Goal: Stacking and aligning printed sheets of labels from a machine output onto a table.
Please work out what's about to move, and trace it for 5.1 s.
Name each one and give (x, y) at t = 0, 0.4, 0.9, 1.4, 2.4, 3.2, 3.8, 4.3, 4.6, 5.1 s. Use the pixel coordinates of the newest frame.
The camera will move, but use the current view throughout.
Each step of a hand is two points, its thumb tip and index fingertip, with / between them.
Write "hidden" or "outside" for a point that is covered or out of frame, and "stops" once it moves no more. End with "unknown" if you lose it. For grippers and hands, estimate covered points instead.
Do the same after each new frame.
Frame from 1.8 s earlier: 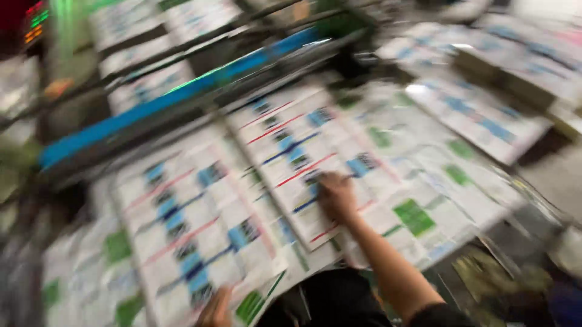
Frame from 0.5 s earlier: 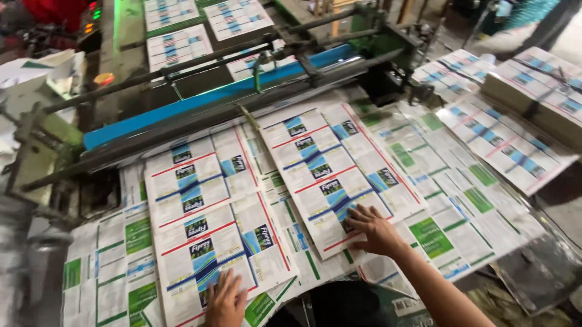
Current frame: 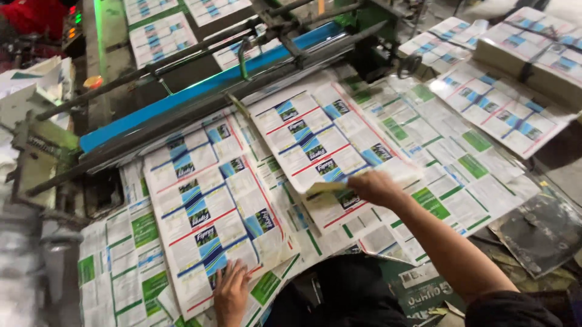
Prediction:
printed label sheet: (327, 141) (322, 149) (300, 123) (283, 101) (283, 101) (283, 101) (283, 101) hidden hidden hidden
printed label sheet: (350, 211) (350, 211) (350, 211) (350, 211) (350, 211) (350, 211) (323, 156) (310, 137) (308, 122) (293, 105)
printed label sheet: (218, 232) (218, 232) (218, 232) (208, 207) (196, 191) (186, 164) stops
printed label sheet: hidden hidden hidden hidden (200, 252) (200, 252) (200, 252) (200, 252) (194, 200) (197, 212)
left hand: (248, 278)/(244, 267) (251, 276)/(248, 271) (251, 278)/(249, 274) (251, 280)/(250, 276) (234, 253)/(238, 244) (255, 270)/(249, 259) (250, 279)/(247, 272) (250, 275)/(246, 275) (249, 274)/(247, 275) (230, 261)/(231, 259)
right hand: (356, 192)/(352, 194) (362, 211)/(349, 205) (339, 176)/(326, 169) (335, 171)/(326, 160) (335, 166)/(329, 160) (356, 229)/(344, 200) (361, 195)/(350, 192) (354, 198)/(341, 191) (338, 177)/(327, 170) (339, 183)/(329, 167)

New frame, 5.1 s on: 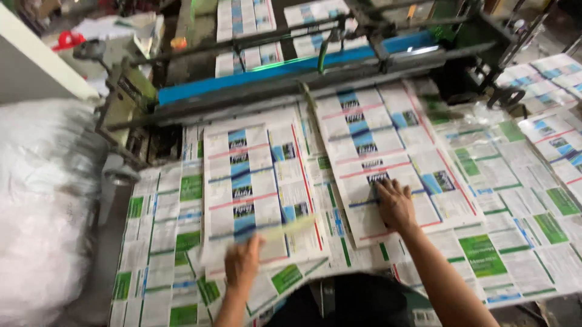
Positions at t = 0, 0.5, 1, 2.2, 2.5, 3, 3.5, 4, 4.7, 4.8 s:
printed label sheet: (405, 193) (405, 193) (405, 193) (410, 170) (389, 162) (375, 135) (373, 117) stops
printed label sheet: (259, 191) (261, 197) (259, 164) (251, 126) (251, 126) (251, 126) (251, 126) hidden hidden hidden
printed label sheet: hidden hidden (280, 229) (280, 229) (280, 229) (280, 229) (257, 188) (247, 194) (251, 155) (249, 147)
left hand: (258, 242)/(259, 241) (269, 263)/(274, 252) (264, 217)/(271, 208) (272, 268)/(270, 253) (275, 263)/(272, 249) (277, 265)/(272, 252) (263, 242)/(263, 242) (273, 260)/(278, 250) (267, 208)/(275, 201) (265, 202)/(274, 195)
right hand: (383, 201)/(377, 182) (390, 218)/(388, 202) (388, 219)/(388, 203) (405, 232)/(390, 221) (403, 231)/(389, 221) (388, 193)/(375, 184) (386, 200)/(378, 183) (399, 222)/(396, 206) (396, 248)/(396, 223) (396, 247)/(397, 224)

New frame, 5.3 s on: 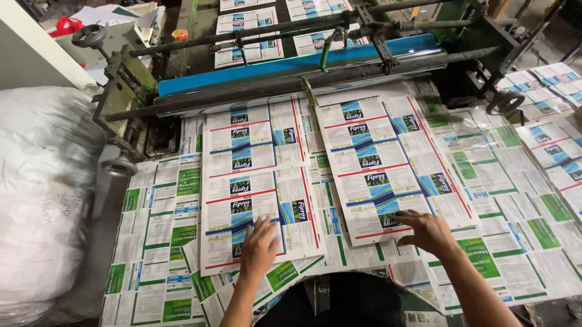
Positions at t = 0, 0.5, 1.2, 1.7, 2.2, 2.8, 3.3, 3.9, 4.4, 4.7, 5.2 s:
printed label sheet: (393, 165) (385, 158) (383, 150) (376, 129) (362, 111) (362, 111) (362, 111) hidden hidden hidden hidden
printed label sheet: hidden (396, 216) (396, 216) (396, 216) (396, 216) (396, 216) (396, 216) (388, 170) (384, 160) (377, 138) (380, 117)
printed label sheet: (259, 218) (259, 218) (259, 218) (262, 183) (259, 179) (252, 161) (249, 137) (256, 120) stops
printed label sheet: hidden hidden hidden hidden (270, 223) (270, 223) (270, 223) (270, 223) (270, 223) (270, 223) (266, 171)
left hand: (277, 237)/(274, 224) (270, 261)/(268, 250) (269, 259)/(266, 248) (268, 260)/(266, 254) (252, 239)/(254, 240) (263, 232)/(266, 226) (258, 203)/(265, 197) (272, 264)/(266, 245) (264, 254)/(263, 253) stops
right hand: (399, 242)/(391, 220) (416, 208)/(406, 209) (401, 212)/(388, 207) (389, 183)/(378, 174) (391, 182)/(386, 169) (388, 181)/(387, 171) (385, 189)/(382, 181) (395, 233)/(390, 227) (404, 228)/(390, 222) (395, 213)/(384, 204) (383, 184)/(373, 170)

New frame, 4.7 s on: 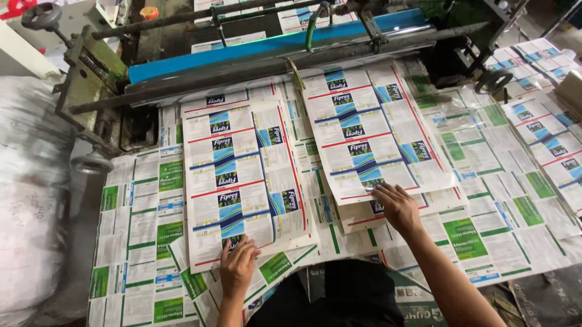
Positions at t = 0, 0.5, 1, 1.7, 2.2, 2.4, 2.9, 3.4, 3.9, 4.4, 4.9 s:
printed label sheet: (375, 132) (377, 105) (358, 93) (358, 93) (358, 93) (358, 93) hidden hidden hidden hidden hidden
printed label sheet: (400, 209) (400, 209) (400, 209) (400, 209) (400, 209) (400, 209) (407, 156) (389, 138) (366, 135) (376, 116) (365, 94)
printed label sheet: (244, 183) (246, 179) (237, 184) (244, 156) (244, 137) (244, 117) (244, 117) (244, 117) (244, 117) (244, 117) hidden
printed label sheet: hidden hidden (263, 235) (263, 235) (263, 235) (263, 235) (263, 235) (263, 235) (238, 172) (247, 176) (243, 184)
left hand: (257, 250)/(253, 249) (259, 250)/(254, 248) (235, 235)/(237, 230) (252, 217)/(257, 210) (263, 203)/(266, 196) (273, 237)/(267, 220) (274, 251)/(266, 229) (267, 243)/(264, 242) (269, 244)/(264, 243) (268, 245)/(264, 245) (254, 238)/(255, 231)
right hand: (387, 199)/(375, 191) (374, 170)/(364, 155) (376, 170)/(372, 155) (377, 167)/(374, 156) (373, 176)/(373, 166) (378, 212)/(376, 190) (387, 208)/(382, 201) (392, 217)/(378, 206) (389, 213)/(373, 206) (373, 176)/(362, 168) (374, 170)/(372, 152)

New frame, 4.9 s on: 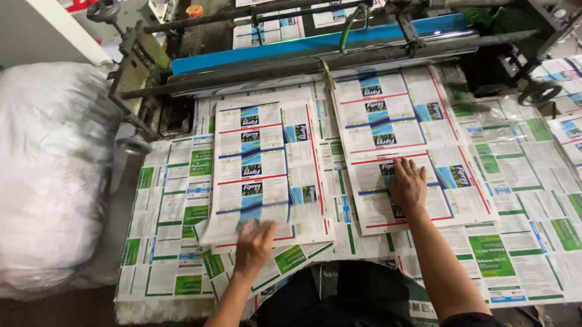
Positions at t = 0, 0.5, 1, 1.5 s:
printed label sheet: (266, 173) (267, 169) (267, 139) (262, 123)
left hand: (270, 230)/(272, 223) (276, 242)/(281, 233) (272, 194)/(278, 188) (278, 214)/(274, 202)
right hand: (397, 177)/(396, 158) (399, 175)/(399, 161) (400, 184)/(397, 175) (400, 234)/(397, 203)

